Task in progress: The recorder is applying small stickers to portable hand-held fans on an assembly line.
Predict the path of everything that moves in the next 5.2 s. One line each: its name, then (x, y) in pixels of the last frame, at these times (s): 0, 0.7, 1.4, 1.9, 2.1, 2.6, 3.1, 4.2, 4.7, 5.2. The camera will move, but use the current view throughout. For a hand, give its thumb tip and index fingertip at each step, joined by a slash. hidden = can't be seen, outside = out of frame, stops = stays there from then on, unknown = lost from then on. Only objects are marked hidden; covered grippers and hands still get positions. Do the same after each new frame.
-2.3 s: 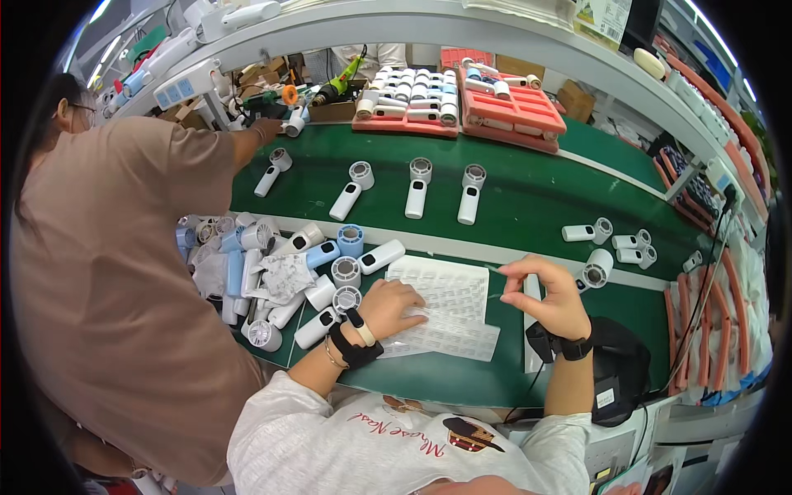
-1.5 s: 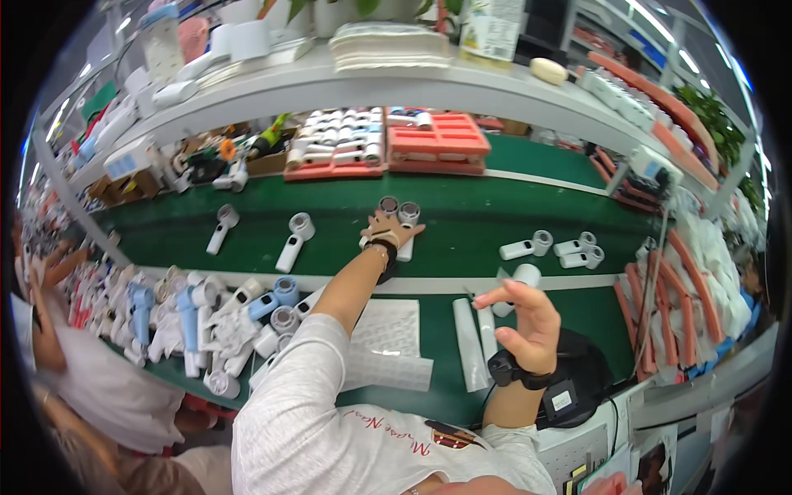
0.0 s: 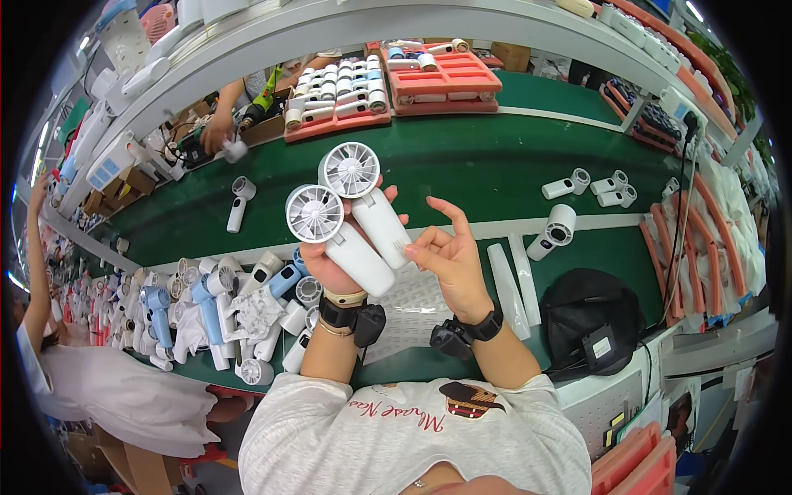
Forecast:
pair of white handheld fans: (353, 217) (349, 218) (364, 219) (399, 194) (406, 196) (385, 203) (388, 207) (401, 213) (433, 205) (468, 196)
left hand: (311, 230)/(351, 204) (307, 237)/(339, 188) (317, 238)/(347, 187) (339, 213)/(372, 177) (350, 210)/(383, 172) (347, 213)/(380, 179) (350, 221)/(389, 176) (359, 214)/(398, 190) (381, 201)/(420, 180) (457, 205)/(456, 182)
right hand: (409, 250)/(426, 202) (391, 269)/(385, 267) (394, 265)/(402, 266) (408, 255)/(409, 248) (412, 255)/(409, 242) (407, 260)/(405, 251) (410, 264)/(412, 256) (410, 266)/(415, 262) (413, 246)/(430, 236) (469, 247)/(482, 243)

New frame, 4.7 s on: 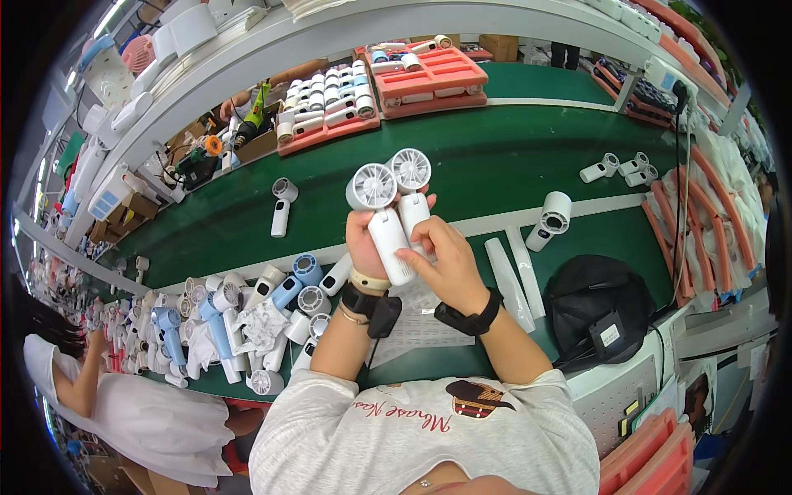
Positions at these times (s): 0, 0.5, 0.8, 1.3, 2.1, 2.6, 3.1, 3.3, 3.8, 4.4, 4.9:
pair of white handheld fans: (396, 213) (456, 194) stops
pair of white handheld fans: (282, 208) (282, 208) (282, 208) (282, 208) (282, 208) (282, 208) (343, 178) (424, 181) (429, 178) (326, 220) (339, 230)
clear sticker sheet strip: (423, 327) (423, 327) (423, 327) (404, 320) (392, 301) (425, 326) stops
left hand: (367, 208)/(404, 184) (452, 203)/(448, 179) (435, 256)/(432, 234) (395, 323)/(391, 310) (386, 299)/(381, 297) (386, 269)/(374, 251) (374, 189)/(349, 179) (440, 177)/(406, 167) (448, 182)/(426, 171) (320, 208)/(370, 143) (317, 229)/(367, 160)
right hand: (403, 250)/(419, 239) (456, 247)/(469, 242) (474, 238)/(484, 234) (426, 317)/(426, 306) (418, 302)/(397, 283) (444, 297)/(430, 266) (488, 296)/(492, 266) (489, 294)/(494, 265) (478, 277)/(483, 247) (442, 242)/(456, 183) (435, 247)/(464, 191)

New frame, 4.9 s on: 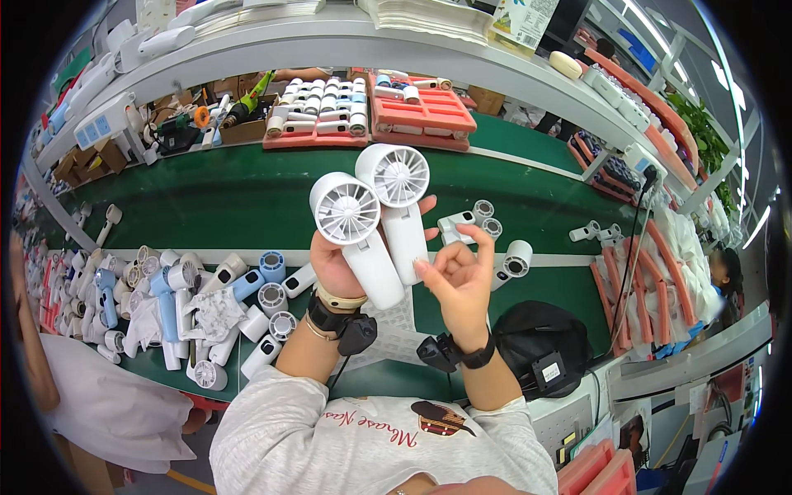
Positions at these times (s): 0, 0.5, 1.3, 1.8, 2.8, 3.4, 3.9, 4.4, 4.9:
pair of white handheld fans: (376, 224) (371, 221) (383, 225) (404, 207) (406, 217) stops
clear sticker sheet strip: (396, 343) (396, 343) (396, 343) (396, 343) (352, 330) (362, 333) (399, 341) (400, 352) (396, 349)
left hand: (325, 222)/(386, 172) (330, 223)/(380, 175) (340, 227)/(389, 181) (383, 191)/(415, 193) (342, 338)/(344, 312) (357, 330)/(355, 316) (371, 327)/(370, 321) (365, 338)/(365, 333) (350, 334)/(350, 329)
right hand: (422, 265)/(456, 222) (404, 288)/(403, 281) (405, 273)/(418, 275) (449, 270)/(464, 277) (358, 324)/(366, 310) (373, 331)/(371, 318) (437, 324)/(436, 317) (444, 348)/(444, 337) (449, 336)/(449, 330)

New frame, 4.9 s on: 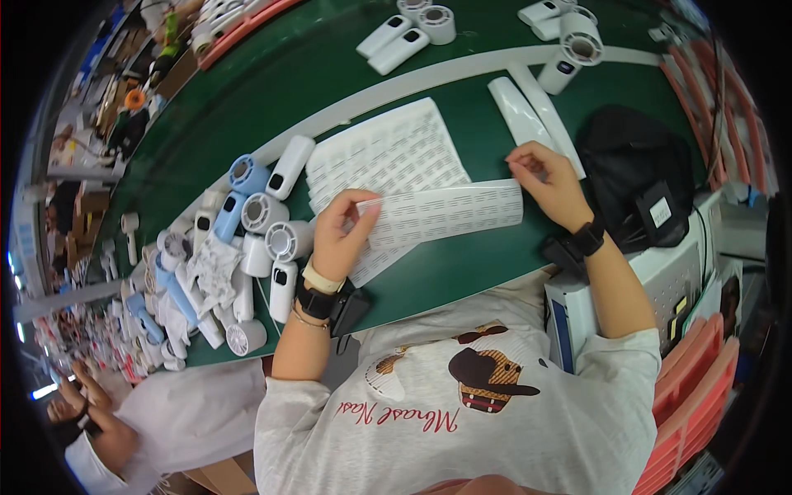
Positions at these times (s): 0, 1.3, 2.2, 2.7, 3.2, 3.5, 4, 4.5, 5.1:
bunch of white handheld fans: (286, 266) (286, 266) (274, 247) (316, 257) (290, 163) (309, 162) (127, 355) (109, 338) (148, 321)
left hand: (376, 212)/(375, 204) (349, 205)/(349, 196) (315, 274)/(286, 249) (332, 285)/(309, 263) (324, 192)/(299, 175) (337, 183)/(314, 171) (183, 298)/(189, 238) (135, 308)/(119, 305) (168, 280)/(163, 282)
right hand: (514, 170)/(513, 162) (492, 174)/(495, 173) (516, 176)/(517, 173) (517, 172)/(519, 173) (512, 175)/(514, 173) (516, 171)/(519, 172) (518, 163)/(522, 164) stops

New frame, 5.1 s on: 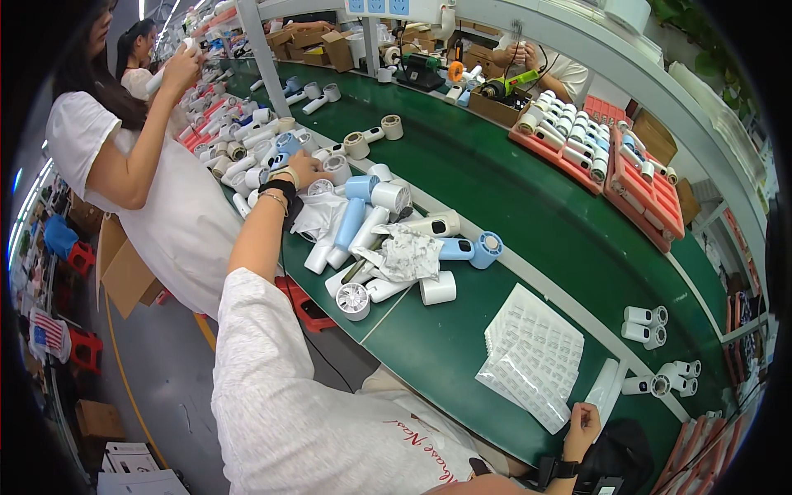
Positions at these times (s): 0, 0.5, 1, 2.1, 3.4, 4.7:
left hand: (328, 179)/(319, 171) (316, 169)/(318, 165) (407, 262)/(414, 236) (502, 365)/(518, 347) (508, 356)/(511, 348) (518, 363)/(521, 351)
right hand: (576, 406)/(575, 409) (575, 407)/(575, 409) (575, 407)/(574, 409) (565, 409)/(567, 409) (563, 412)/(566, 409) (558, 414)/(564, 411)

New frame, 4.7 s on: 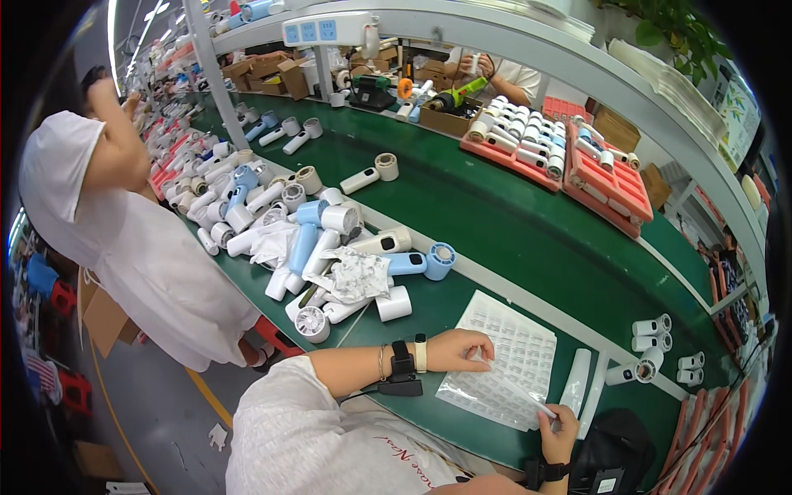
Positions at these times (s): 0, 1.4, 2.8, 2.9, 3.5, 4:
clear sticker sheet strip: (514, 390) (518, 381) (502, 382) (486, 378) (509, 389) hidden
white handheld fan with copper center: (635, 370) (638, 366) (533, 401) (510, 410) (464, 431) hidden
right hand: (540, 415)/(545, 411) (624, 365)/(639, 361) (513, 419)/(520, 406) (492, 431)/(499, 416) (452, 455)/(454, 439) unknown

